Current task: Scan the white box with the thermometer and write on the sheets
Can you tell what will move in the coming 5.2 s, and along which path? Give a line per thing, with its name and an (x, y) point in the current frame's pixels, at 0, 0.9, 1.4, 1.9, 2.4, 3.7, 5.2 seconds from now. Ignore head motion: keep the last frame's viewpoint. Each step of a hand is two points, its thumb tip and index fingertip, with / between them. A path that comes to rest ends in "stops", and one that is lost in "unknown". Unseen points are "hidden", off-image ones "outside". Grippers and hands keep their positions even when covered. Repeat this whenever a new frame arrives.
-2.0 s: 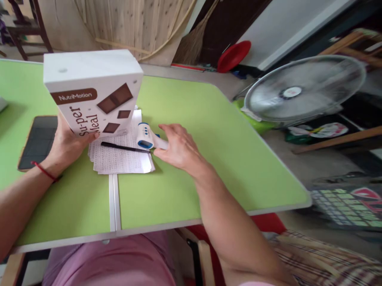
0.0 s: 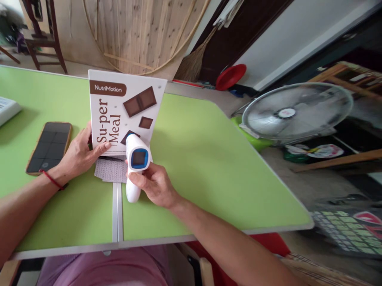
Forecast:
white NutriMotion box: (124, 114) (124, 113) (124, 113) (123, 113) (117, 111) (111, 108) (111, 108)
white and blue infrared thermometer: (137, 162) (137, 162) (137, 162) (136, 162) (147, 158) (159, 148) (164, 151)
black pen: (113, 159) (113, 159) (113, 159) (113, 159) (113, 159) (102, 155) (171, 168)
left hand: (113, 144)/(108, 131) (112, 144)/(108, 133) (111, 143)/(107, 133) (112, 144)/(107, 133) (109, 142)/(100, 122) (85, 159)/(77, 160) (124, 176)/(128, 180)
right hand: (128, 175)/(130, 176) (129, 175)/(126, 174) (129, 175)/(127, 174) (129, 176)/(127, 175) (142, 170)/(143, 169) (167, 150)/(157, 140) (142, 159)/(136, 153)

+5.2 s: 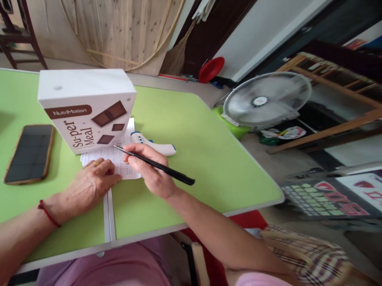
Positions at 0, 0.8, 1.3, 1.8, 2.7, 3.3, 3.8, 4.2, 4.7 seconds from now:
black pen: (155, 164) (168, 172) (172, 184) (170, 182) (168, 182) (169, 180) stops
right hand: (128, 158)/(123, 153) (140, 170)/(144, 170) (141, 176)/(141, 172) (136, 175)/(142, 180) (135, 177)/(141, 182) (136, 176)/(142, 181) stops

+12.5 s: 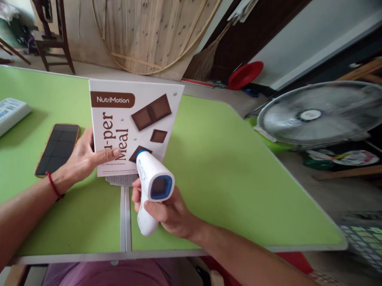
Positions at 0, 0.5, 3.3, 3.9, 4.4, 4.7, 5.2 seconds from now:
white NutriMotion box: (134, 127) (134, 127) (58, 64) (130, 120) (118, 106) stops
white and blue infrared thermometer: (153, 188) (152, 188) (174, 145) stops
black pen: hidden hidden (95, 151) (208, 183) (196, 183) (204, 187) (198, 176)
left hand: (121, 154)/(117, 135) (122, 153)/(116, 133) (76, 109)/(62, 99) (118, 153)/(107, 121) (126, 176)/(142, 173) (134, 179)/(138, 175) (139, 184)/(143, 171)
right hand: (139, 205)/(143, 200) (139, 204)/(146, 205) (112, 136)/(112, 144) (167, 177)/(162, 172) (158, 171)/(159, 170) (161, 171)/(164, 170) (158, 168)/(162, 171)

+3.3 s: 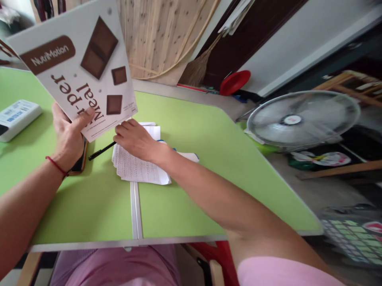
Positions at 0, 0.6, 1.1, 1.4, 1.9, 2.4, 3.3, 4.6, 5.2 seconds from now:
white NutriMotion box: (81, 70) (140, 120) (131, 108) stops
black pen: (104, 149) (210, 175) (198, 175) (206, 178) (200, 169) stops
left hand: (97, 110)/(82, 101) (130, 150)/(119, 121) (138, 170)/(154, 166) (143, 174)/(145, 171) (147, 178)/(150, 167) stops
right hand: (121, 135)/(120, 143) (174, 171)/(169, 167) (164, 167)/(165, 166) (167, 167)/(170, 166) (164, 164)/(168, 167) (163, 165)/(167, 169) (163, 166)/(168, 170) stops

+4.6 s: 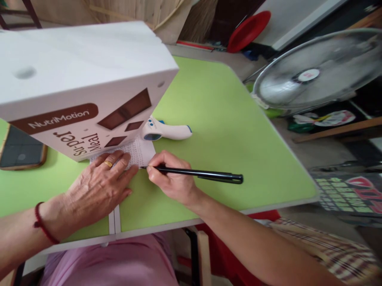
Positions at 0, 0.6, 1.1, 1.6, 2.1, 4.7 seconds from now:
black pen: (192, 172) (193, 173) (196, 170) (195, 171) (196, 170) (230, 104)
right hand: (149, 167)/(155, 173) (150, 166)/(156, 173) (152, 164)/(159, 171) (151, 165)/(157, 172) (151, 164)/(158, 171) (188, 104)/(179, 107)

